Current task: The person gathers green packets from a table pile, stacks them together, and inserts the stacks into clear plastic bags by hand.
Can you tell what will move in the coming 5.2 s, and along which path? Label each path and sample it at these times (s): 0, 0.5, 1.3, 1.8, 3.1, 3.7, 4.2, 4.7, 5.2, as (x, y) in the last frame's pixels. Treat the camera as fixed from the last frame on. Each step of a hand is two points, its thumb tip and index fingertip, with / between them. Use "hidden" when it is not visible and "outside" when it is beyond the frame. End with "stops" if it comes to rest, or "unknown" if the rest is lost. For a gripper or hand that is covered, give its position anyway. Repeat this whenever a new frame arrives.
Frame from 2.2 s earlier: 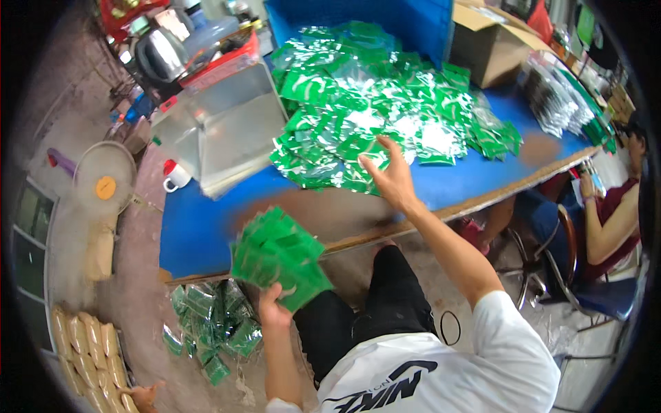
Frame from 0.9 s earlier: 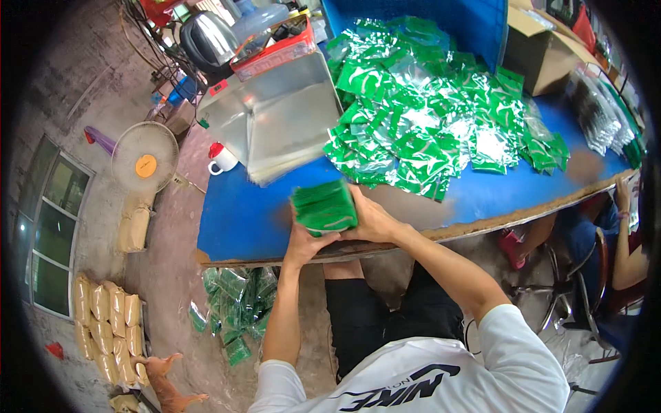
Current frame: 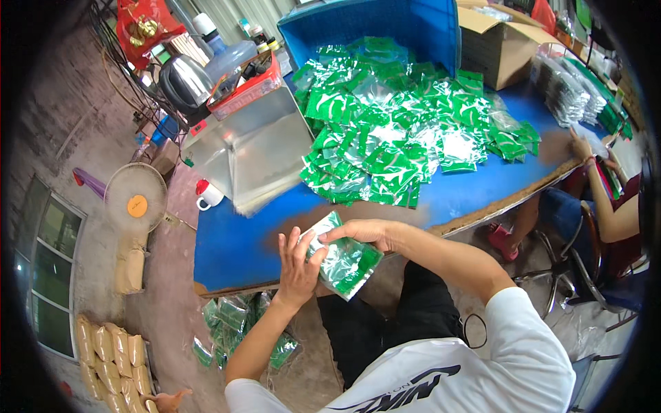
stack of green packets: (343, 258) (364, 239) (380, 238) (370, 222) (325, 240) (336, 281) (355, 291) (333, 272) (309, 262)
clear plastic bag: hidden hidden (279, 170) (251, 161) (348, 234) (360, 272) (382, 283) (353, 270) (333, 274)
left hand: (319, 257)/(325, 245) (305, 215)/(304, 193) (272, 174)/(268, 179) (233, 146)/(230, 158) (395, 252)/(384, 256) (354, 200)/(353, 200) (378, 219)/(380, 183) (279, 272)/(306, 259) (282, 277)/(289, 271)
right hand: (320, 239)/(320, 251) (366, 218)/(359, 220) (389, 216)/(381, 221) (386, 198)/(372, 207) (331, 248)/(330, 239) (321, 281)/(319, 274) (330, 281)/(324, 271) (329, 219)/(315, 252) (328, 232)/(301, 248)

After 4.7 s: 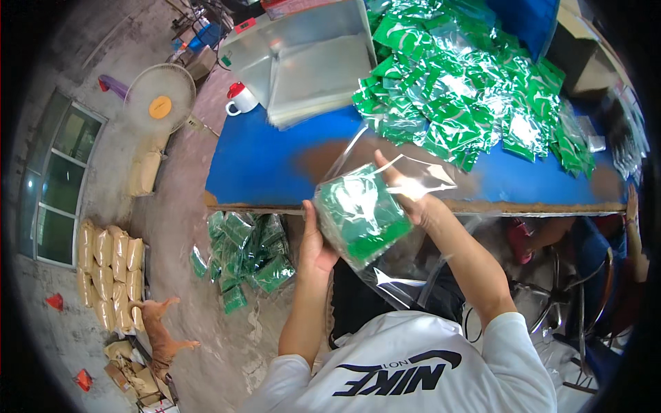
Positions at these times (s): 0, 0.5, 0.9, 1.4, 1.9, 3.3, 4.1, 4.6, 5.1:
stack of green packets: (362, 215) (339, 196) (328, 203) (331, 206) (318, 198) (315, 176) (326, 168) (316, 173) (332, 170)
clear plastic bag: (384, 219) (362, 217) (349, 227) (346, 227) (339, 215) (327, 201) (337, 198) (340, 204) (346, 200)
left hand: (303, 200)/(335, 193) (304, 206)/(313, 200) (285, 214)/(298, 210) (290, 218)/(304, 212) (270, 223)/(287, 209) (259, 181)/(252, 171) (329, 174)/(328, 146) (365, 159)/(364, 135) (340, 152)/(337, 128)
right hand: (375, 156)/(348, 188) (371, 170)/(334, 179) (366, 177)/(340, 190) (365, 179)/(347, 197) (361, 173)/(347, 187) (340, 176)/(335, 182) (363, 262)/(351, 260) (390, 273)/(377, 272) (388, 291)/(376, 286)

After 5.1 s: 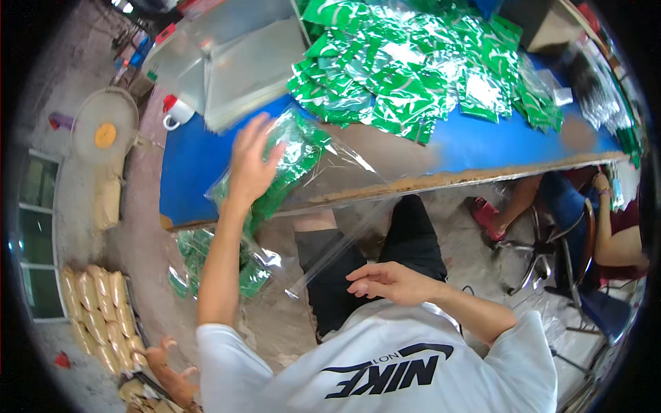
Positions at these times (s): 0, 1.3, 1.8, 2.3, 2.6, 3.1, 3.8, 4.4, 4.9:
stack of green packets: (277, 167) (254, 165) (258, 162) (259, 165) (259, 165) (259, 165) (259, 165) (265, 170) (274, 170)
clear plastic bag: (297, 196) (281, 189) (280, 184) (286, 183) (276, 186) (260, 182) (278, 184) (285, 180) (306, 184)
left hand: (282, 146)/(274, 121) (273, 152)/(262, 131) (279, 139)/(272, 116) (317, 227)/(314, 208) (297, 216)/(295, 214) (304, 202)/(299, 201) (309, 204)/(306, 203) (331, 200)/(327, 193) (254, 159)/(245, 145)
right hand: (360, 286)/(348, 281) (359, 254)/(353, 250) (357, 262)/(352, 259) (362, 210)/(359, 198) (354, 212)/(349, 198) (340, 193)/(340, 163) (354, 203)/(342, 193) (287, 171)/(276, 139) (266, 163)/(275, 123)

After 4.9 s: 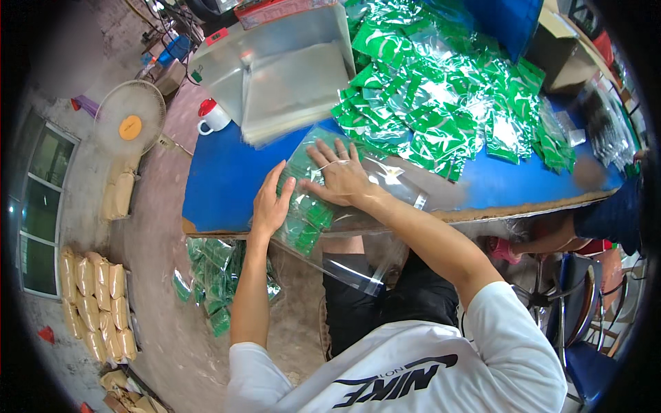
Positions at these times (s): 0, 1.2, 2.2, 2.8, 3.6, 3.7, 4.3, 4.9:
stack of green packets: (310, 192) (317, 187) (267, 182) (263, 186) stops
clear plastic bag: (343, 209) (345, 208) (286, 201) (280, 211) stops
stack of green packets: hidden hidden (412, 186) (372, 205) (397, 250) (353, 214) (375, 228) (378, 228)
left hand: (291, 178)/(282, 163) (297, 214)/(297, 167) (300, 215)/(305, 209) (376, 256)/(379, 250) (361, 254)/(373, 248) (343, 245)/(330, 228) (381, 243)/(381, 236) (389, 248)/(384, 234)
right hand: (302, 184)/(313, 146) (329, 255)/(319, 226) (400, 167)/(417, 129) (399, 229)/(402, 214) (417, 229)/(412, 201) (417, 231)/(413, 207) (421, 152)/(422, 132) (408, 131)/(421, 108)

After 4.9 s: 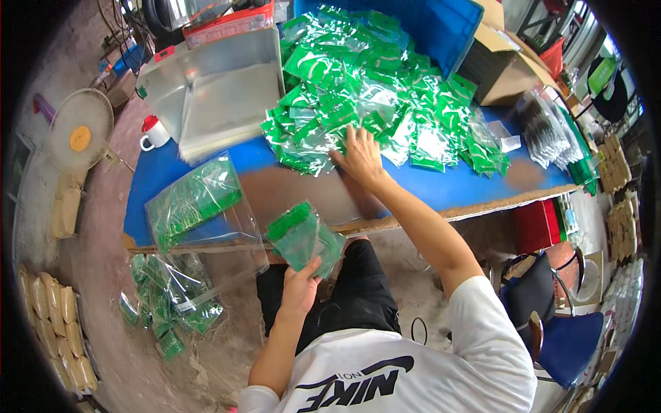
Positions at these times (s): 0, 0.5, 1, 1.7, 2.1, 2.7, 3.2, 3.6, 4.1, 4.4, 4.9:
stack of green packets: (305, 240) (314, 222) (319, 230) (300, 244) (296, 254) (299, 235) (305, 235) (309, 255) (322, 241) (287, 252) (307, 231)
left hand: (317, 259)/(311, 245) (327, 257)/(319, 233) (330, 261)/(324, 243) (312, 260)/(308, 244) (302, 271)/(300, 254) (306, 258)/(304, 237) (300, 250)/(307, 234) (312, 276)/(309, 258) (316, 278)/(322, 262) (286, 276)/(283, 255) (302, 252)/(306, 238)
right hand: (334, 146)/(348, 124) (349, 208)/(351, 191) (364, 222)/(352, 222) (337, 156)/(343, 128) (332, 228)/(339, 190) (362, 183)/(355, 185) (363, 188)/(359, 190) (353, 234)/(345, 211) (319, 172)/(322, 153) (320, 216)/(336, 181) (373, 178)/(374, 179)

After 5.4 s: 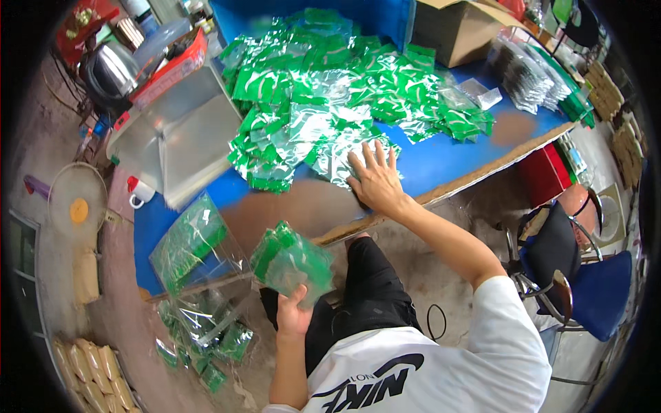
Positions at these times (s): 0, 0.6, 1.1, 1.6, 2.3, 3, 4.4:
stack of green packets: (292, 263) (302, 262) (307, 257) (314, 261) (299, 258) (297, 282) (294, 264)
left hand: (303, 288)/(295, 265) (308, 286)/(301, 267) (309, 284)/(308, 264) (298, 273)/(312, 259) (307, 278)/(301, 261) (303, 307)/(289, 277) (303, 289)/(296, 268)
right hand: (352, 178)/(350, 152) (366, 227)/(360, 196) (331, 182)/(349, 170) (345, 218)/(328, 207) (323, 153)/(328, 132) (340, 248)/(326, 232) (330, 251)/(313, 239)

